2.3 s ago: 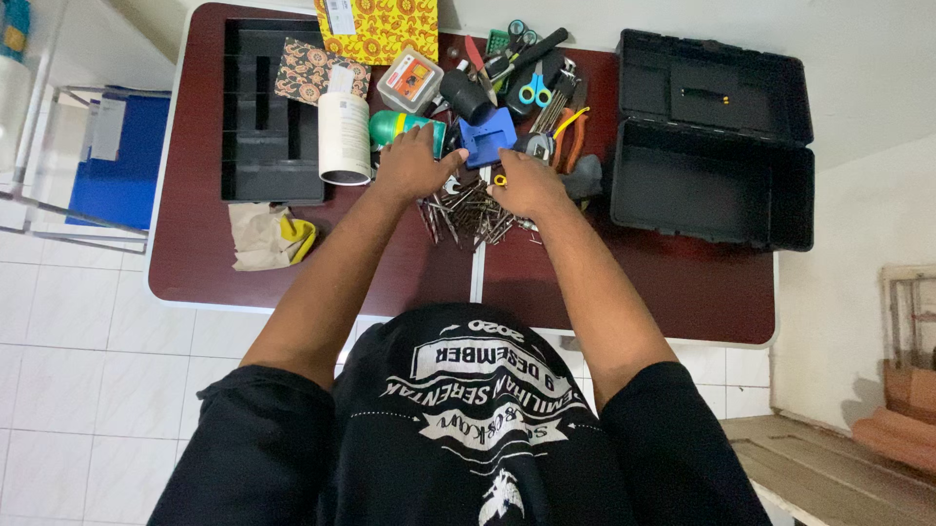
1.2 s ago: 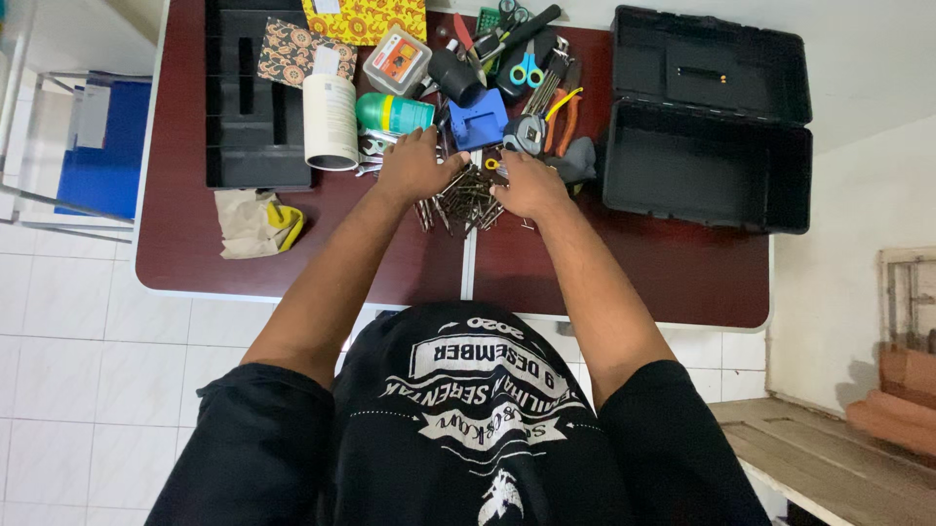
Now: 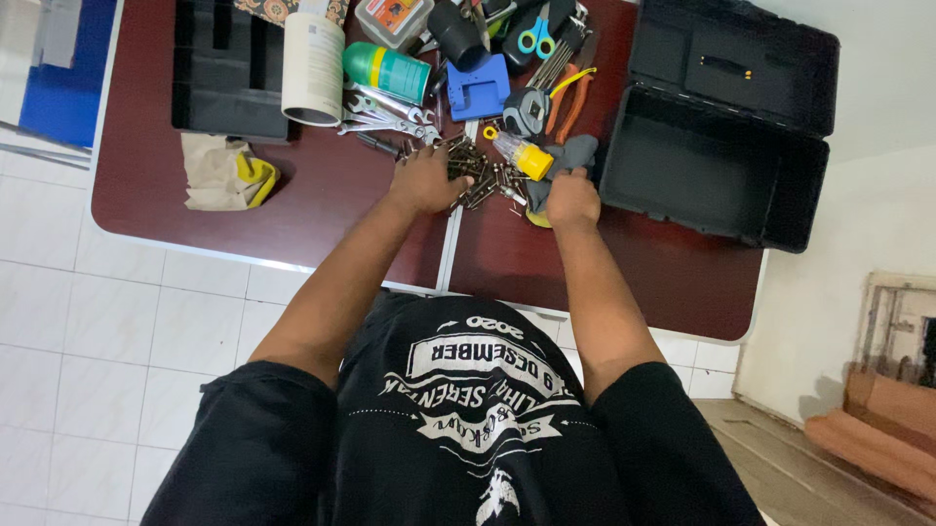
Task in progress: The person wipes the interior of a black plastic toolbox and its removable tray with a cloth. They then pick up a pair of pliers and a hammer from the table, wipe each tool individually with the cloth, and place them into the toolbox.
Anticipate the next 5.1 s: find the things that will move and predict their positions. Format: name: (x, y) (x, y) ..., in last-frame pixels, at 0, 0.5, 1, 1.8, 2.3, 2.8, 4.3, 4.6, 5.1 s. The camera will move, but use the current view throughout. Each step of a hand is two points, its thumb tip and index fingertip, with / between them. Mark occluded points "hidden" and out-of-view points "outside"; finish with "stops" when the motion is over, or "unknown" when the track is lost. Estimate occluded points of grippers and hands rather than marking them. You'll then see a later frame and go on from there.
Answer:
grey and yellow cloth: (563, 168) (557, 178) (574, 142) (476, 150) (420, 146) (397, 141) hidden (609, 202) (587, 187)
black plastic toolbox tray: (231, 61) (231, 61) (231, 61) (231, 61) (239, 81) (272, 90) (454, 175) (488, 179) (560, 233)
left hand: (470, 182)/(442, 146) (488, 187)/(466, 143) (546, 168)/(530, 158) (474, 114)/(492, 106) (332, 142)/(310, 122) (354, 160)/(340, 116) (429, 123)/(393, 97) (430, 117)/(446, 122) (505, 151)/(508, 163)
right hand: (558, 184)/(565, 176) (583, 146)/(596, 148) (604, 115)/(623, 118) (463, 160)/(480, 124) (423, 155)/(437, 125) (405, 163)/(414, 137) (530, 195)/(527, 167) (626, 174)/(618, 167) (541, 194)/(558, 179)

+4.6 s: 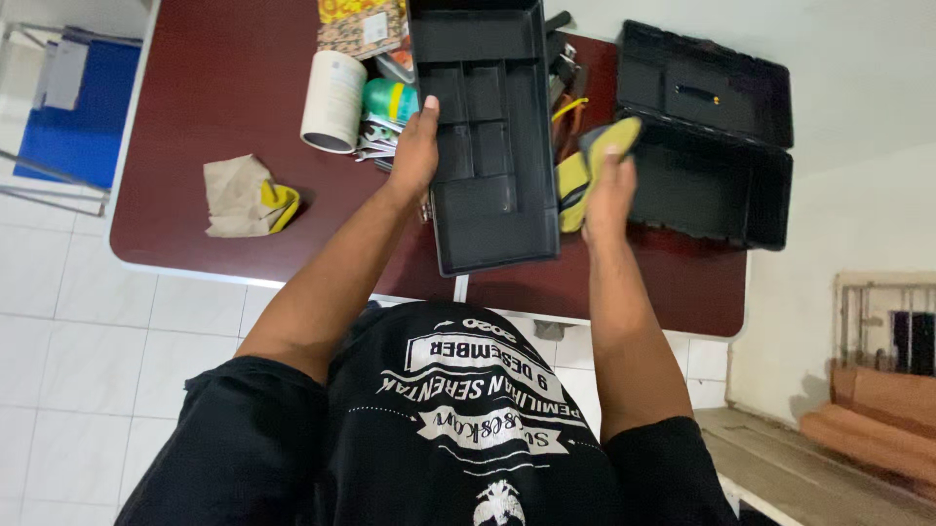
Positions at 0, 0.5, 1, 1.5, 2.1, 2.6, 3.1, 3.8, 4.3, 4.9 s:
grey and yellow cloth: (592, 168) (568, 135) (534, 123) (607, 124) (574, 86) (597, 144) (607, 102) (548, 141) (530, 152) (566, 153)
black plastic toolbox tray: (486, 134) (546, 158) (550, 174) (538, 177) (550, 177) (530, 156) (547, 158) (557, 115) (537, 109) (568, 120)
left hand: (429, 102)/(441, 113) (498, 126)/(500, 142) (496, 139)/(506, 139) (500, 138)/(499, 154) (513, 137)/(505, 152) (475, 115)/(479, 136) (493, 110)/(498, 130) (510, 98)/(513, 98) (482, 90)/(493, 105) (525, 93)/(478, 10)
right hand: (606, 148)/(598, 146) (532, 161)/(546, 149) (512, 167)/(524, 146) (589, 155)/(596, 131) (555, 136)/(567, 93) (577, 180)/(585, 149) (576, 139)/(605, 98) (522, 170)/(524, 148) (543, 184)/(547, 152) (555, 177)/(575, 143)

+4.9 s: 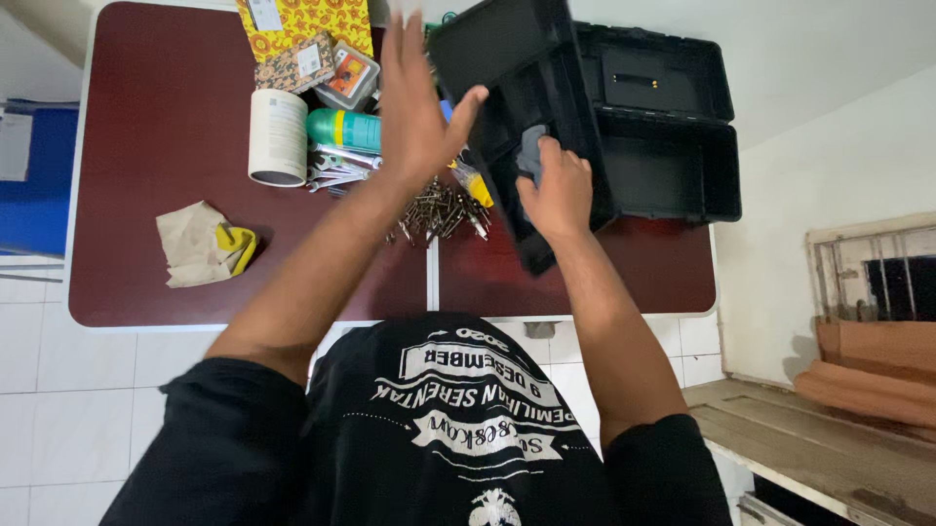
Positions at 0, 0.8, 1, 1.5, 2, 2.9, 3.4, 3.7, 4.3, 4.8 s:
grey and yellow cloth: (532, 150) (552, 138) (535, 142) (521, 163) (543, 162) (549, 136) (536, 143) (596, 140) (594, 130) (624, 131)
black plastic toolbox tray: (526, 117) (480, 173) (487, 182) (499, 208) (489, 217) (478, 190) (476, 198) (478, 168) (478, 181) (479, 157)
left hand: (484, 96)/(426, 19) (469, 116)/(457, 108) (478, 129)/(472, 120) (488, 145)/(471, 150) (491, 155)/(468, 167) (470, 157)/(469, 89) (473, 162)/(468, 100) (457, 135)/(446, 128) (452, 131)/(438, 130) (435, 119)/(428, 113)
right hand: (525, 175)/(539, 140) (535, 158)/(552, 127) (494, 175)/(497, 148) (521, 165)/(525, 150) (562, 154)/(560, 139) (565, 138)/(565, 110) (550, 150)/(556, 117) (602, 140)/(623, 123) (595, 116)/(614, 111) (616, 133)/(638, 130)

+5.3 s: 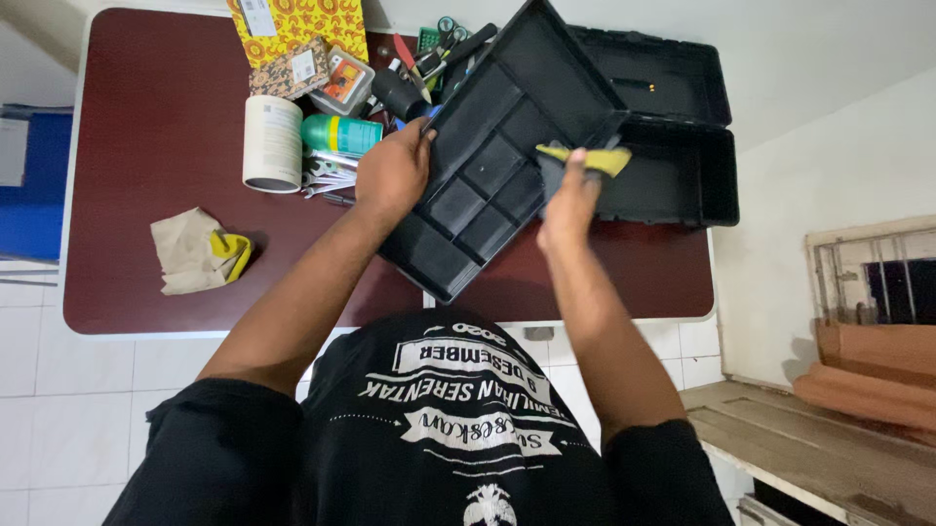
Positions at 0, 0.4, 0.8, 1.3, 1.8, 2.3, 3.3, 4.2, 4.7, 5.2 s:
grey and yellow cloth: (579, 164) (607, 131) (557, 177) (523, 188) (589, 129) (543, 129) (573, 152) (558, 147) (579, 124) (589, 106)
black plastic toolbox tray: (493, 153) (509, 153) (502, 147) (459, 116) (511, 142) (504, 187) (481, 163) (483, 163) (493, 150) (522, 143)
left hand: (431, 132)/(426, 121) (433, 141)/(425, 135) (428, 136)/(421, 129) (394, 117)/(389, 120) (432, 152)/(421, 131) (509, 119)/(482, 83) (396, 87)/(404, 118) (338, 107)/(368, 136) (348, 113)/(372, 108) (472, 155)/(453, 115)
right hand: (583, 153)/(580, 156) (615, 126)/(615, 121) (571, 166)/(566, 163) (508, 196)/(506, 187) (582, 116)/(601, 95) (528, 165)/(539, 137) (576, 162)/(594, 140) (562, 167)/(586, 127) (569, 141)/(592, 127) (592, 131)/(609, 96)

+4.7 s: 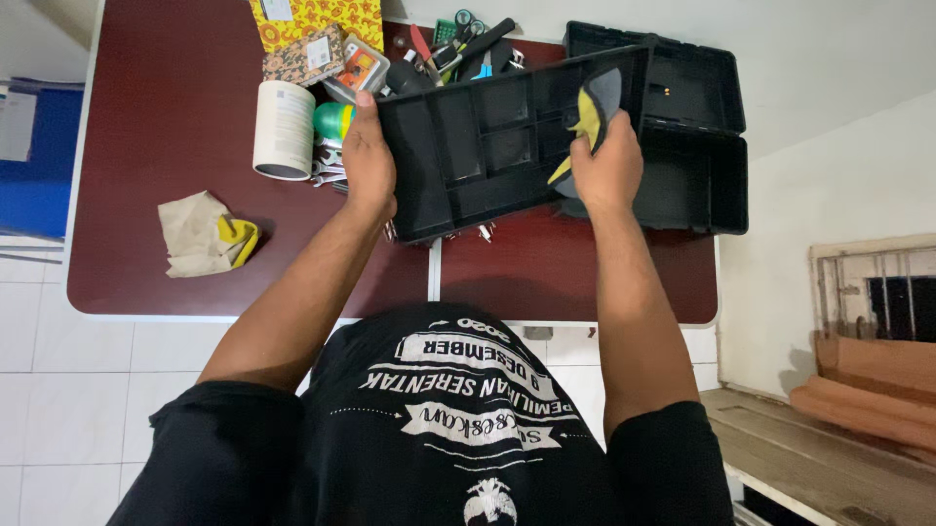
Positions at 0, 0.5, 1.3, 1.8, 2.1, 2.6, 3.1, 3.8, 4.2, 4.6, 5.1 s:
grey and yellow cloth: (592, 120) (604, 101) (504, 159) (554, 161) (492, 152) (536, 141) (545, 146) (575, 117) (570, 143) (548, 120) (498, 188)
black plastic toolbox tray: (505, 143) (535, 137) (543, 83) (483, 84) (508, 74) (521, 96) (522, 110) (531, 127) (519, 126) (518, 135) (520, 142)
left hand: (360, 100)/(384, 97) (484, 147)/(466, 106) (491, 126)/(474, 119) (442, 81)/(431, 99) (461, 101)/(453, 106) (466, 121)/(464, 129) (471, 144)/(466, 150) (482, 162)/(465, 161) (476, 161)/(462, 166) (478, 169)/(467, 161) (481, 150)/(459, 176)
right hand: (582, 137)/(605, 124) (605, 127)/(624, 92) (484, 193)/(496, 170) (550, 156)/(561, 133) (490, 189)/(490, 149) (523, 125)/(538, 109) (529, 134)/(551, 104) (561, 164)/(574, 99) (549, 161)/(566, 119) (545, 166)/(542, 114) (513, 216)/(498, 167)

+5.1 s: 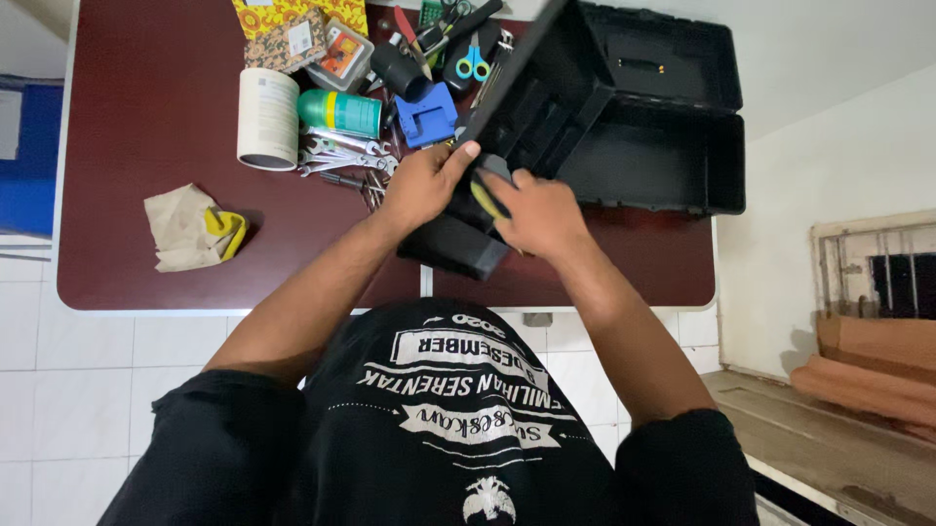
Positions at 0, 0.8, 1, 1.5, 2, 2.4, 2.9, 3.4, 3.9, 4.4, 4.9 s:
grey and yellow cloth: (491, 186) (523, 157) (563, 170) (500, 185) (543, 183) (556, 216) (625, 141) (491, 173) (525, 156) (533, 164) (542, 148)
black plastic toolbox tray: (512, 139) (505, 139) (498, 133) (509, 130) (526, 103) (548, 118) (545, 126) (496, 165) (517, 164) (527, 169) (531, 146)
left hand: (472, 148)/(452, 174) (465, 146)/(447, 174) (461, 144)/(441, 169) (475, 157)/(447, 173) (506, 179)/(479, 132) (502, 234)/(471, 123) (482, 137)/(465, 138) (472, 151)/(449, 143) (490, 142)/(472, 129) (503, 143)/(496, 129) (489, 196)/(466, 121)
right hand: (507, 214)/(491, 164) (528, 196)/(527, 136) (556, 168)/(571, 125) (507, 208)/(488, 168) (574, 127)/(568, 107) (587, 165)/(587, 148) (591, 142)/(620, 131) (487, 196)/(473, 168) (518, 174)/(513, 142) (524, 180)/(512, 152) (537, 160)/(538, 136)

